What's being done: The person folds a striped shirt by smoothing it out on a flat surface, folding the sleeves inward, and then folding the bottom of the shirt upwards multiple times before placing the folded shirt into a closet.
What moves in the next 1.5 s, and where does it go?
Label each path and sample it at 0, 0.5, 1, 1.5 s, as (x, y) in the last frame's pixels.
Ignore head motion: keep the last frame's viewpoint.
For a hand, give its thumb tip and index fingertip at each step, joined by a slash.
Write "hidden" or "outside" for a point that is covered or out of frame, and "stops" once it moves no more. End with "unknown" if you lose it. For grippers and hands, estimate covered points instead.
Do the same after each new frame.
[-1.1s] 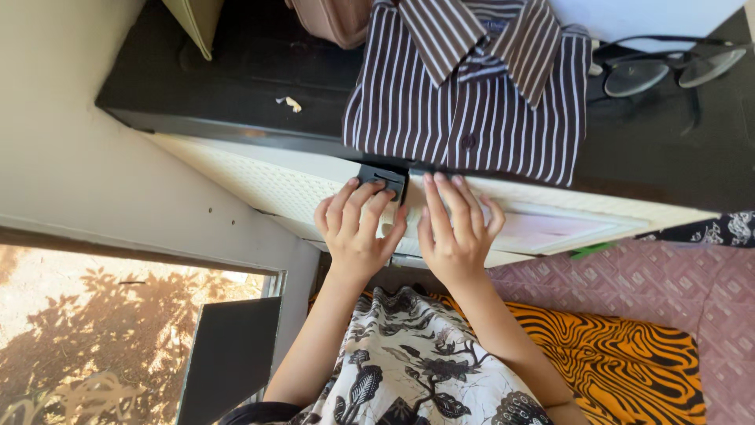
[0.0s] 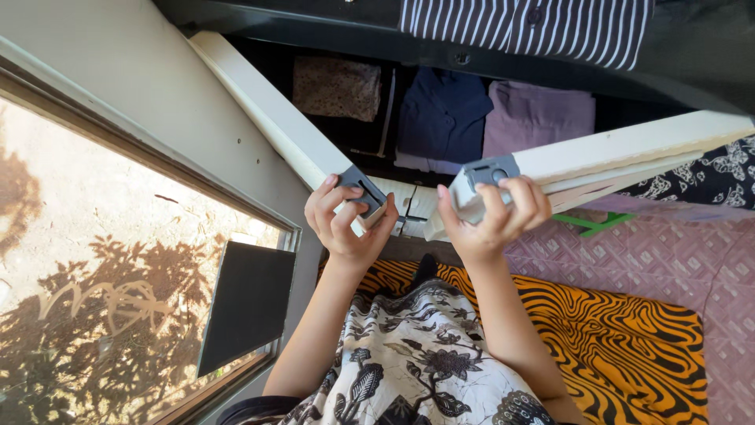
white closet door: (289, 132) (281, 119) (278, 119) (266, 116)
white closet door: (584, 169) (610, 153) (582, 155) (574, 145)
left hand: (384, 192)/(361, 208) (362, 191)/(335, 202) (330, 176)/(303, 178) (284, 148)/(248, 140)
right hand: (444, 181)/(477, 185) (479, 177)/(511, 197) (488, 199)/(516, 210) (537, 213)/(582, 213)

